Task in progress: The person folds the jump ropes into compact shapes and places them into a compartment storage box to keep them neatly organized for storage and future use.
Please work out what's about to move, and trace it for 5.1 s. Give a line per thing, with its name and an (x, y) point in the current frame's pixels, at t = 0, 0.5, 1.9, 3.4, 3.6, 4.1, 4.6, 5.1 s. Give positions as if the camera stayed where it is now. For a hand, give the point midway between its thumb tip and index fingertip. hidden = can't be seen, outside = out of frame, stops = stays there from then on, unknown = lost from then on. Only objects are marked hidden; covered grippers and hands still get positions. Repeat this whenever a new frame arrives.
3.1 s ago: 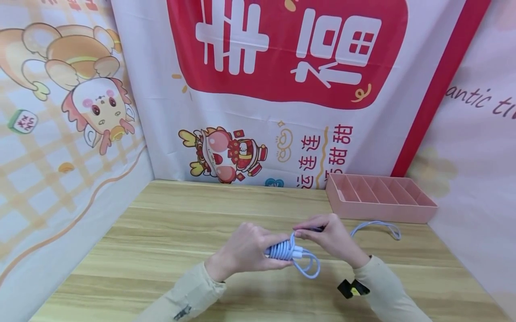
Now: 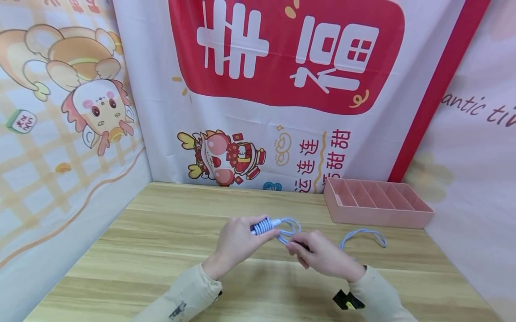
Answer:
light blue jump rope: (268, 225) (271, 233) (278, 250) (285, 244) (287, 245) (287, 244) (281, 234) (277, 226)
left hand: (272, 224) (274, 231) (279, 251) (289, 243) (290, 242) (290, 245) (285, 233) (280, 223)
right hand: (285, 250) (289, 248) (287, 250) (293, 233) (292, 234) (291, 238) (289, 239) (285, 240)

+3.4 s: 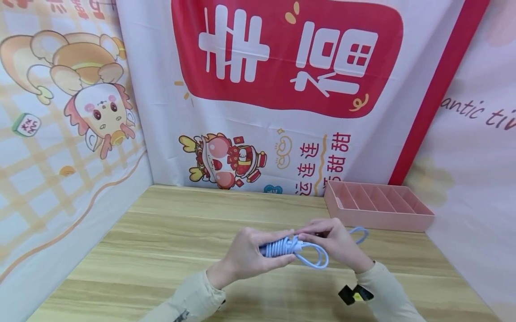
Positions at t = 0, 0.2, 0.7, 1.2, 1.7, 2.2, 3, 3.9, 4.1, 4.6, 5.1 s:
light blue jump rope: (286, 246) (288, 247) (288, 246) (282, 236) (278, 229) (278, 229) (276, 229) (272, 228) (272, 230) (273, 238) (276, 249)
left hand: (290, 245) (291, 244) (291, 247) (285, 235) (281, 226) (281, 227) (278, 226) (273, 225) (273, 228) (276, 238) (279, 250)
right hand: (294, 235) (293, 236) (292, 240) (290, 242) (286, 242) (286, 242) (280, 252) (280, 254) (283, 252) (285, 255) (282, 260)

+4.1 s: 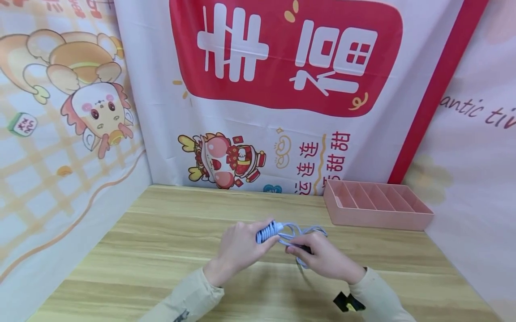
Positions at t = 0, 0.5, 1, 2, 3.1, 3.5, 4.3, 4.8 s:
light blue jump rope: (272, 231) (274, 239) (276, 249) (281, 254) (287, 259) (289, 252) (286, 244) (284, 238)
left hand: (273, 228) (276, 239) (280, 250) (278, 254) (289, 260) (290, 253) (289, 244) (288, 240)
right hand: (284, 253) (286, 256) (283, 261) (286, 254) (292, 243) (294, 238) (293, 242) (292, 246)

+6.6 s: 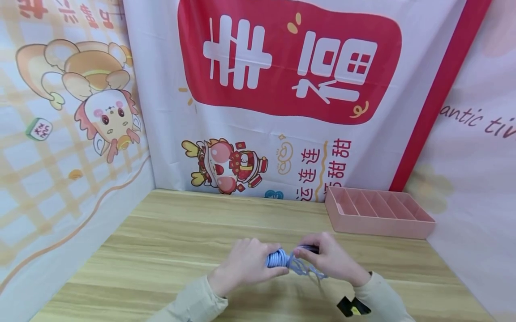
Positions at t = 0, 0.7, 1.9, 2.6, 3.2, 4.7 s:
light blue jump rope: (282, 259) (283, 263) (291, 261) (290, 248) (285, 239) (266, 228)
left hand: (281, 261) (280, 267) (294, 263) (290, 243) (286, 237) (265, 225)
right hand: (290, 254) (285, 257) (293, 241) (288, 238) (284, 249) (284, 242)

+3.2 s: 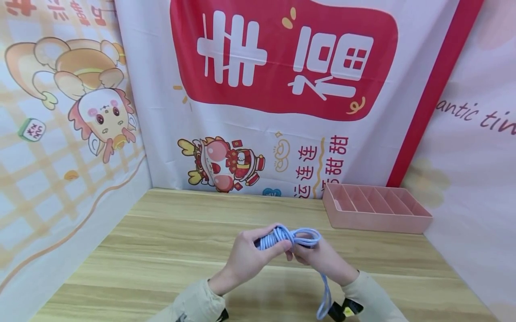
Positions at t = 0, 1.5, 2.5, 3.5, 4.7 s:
light blue jump rope: (281, 237) (262, 226) (269, 235) (274, 241) (272, 230)
left hand: (282, 234) (262, 223) (268, 234) (276, 240) (271, 225)
right hand: (281, 247) (281, 240) (292, 233) (307, 217) (301, 222)

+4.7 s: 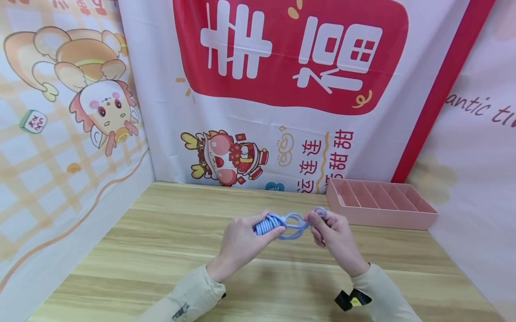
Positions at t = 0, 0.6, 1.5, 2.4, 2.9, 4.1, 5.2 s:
light blue jump rope: (275, 224) (275, 224) (279, 227) (278, 227) (274, 221) (249, 193) (265, 203)
left hand: (275, 219) (275, 221) (280, 225) (280, 224) (275, 218) (243, 191) (256, 194)
right hand: (304, 217) (312, 206) (298, 225) (296, 229) (305, 212) (309, 221) (291, 235)

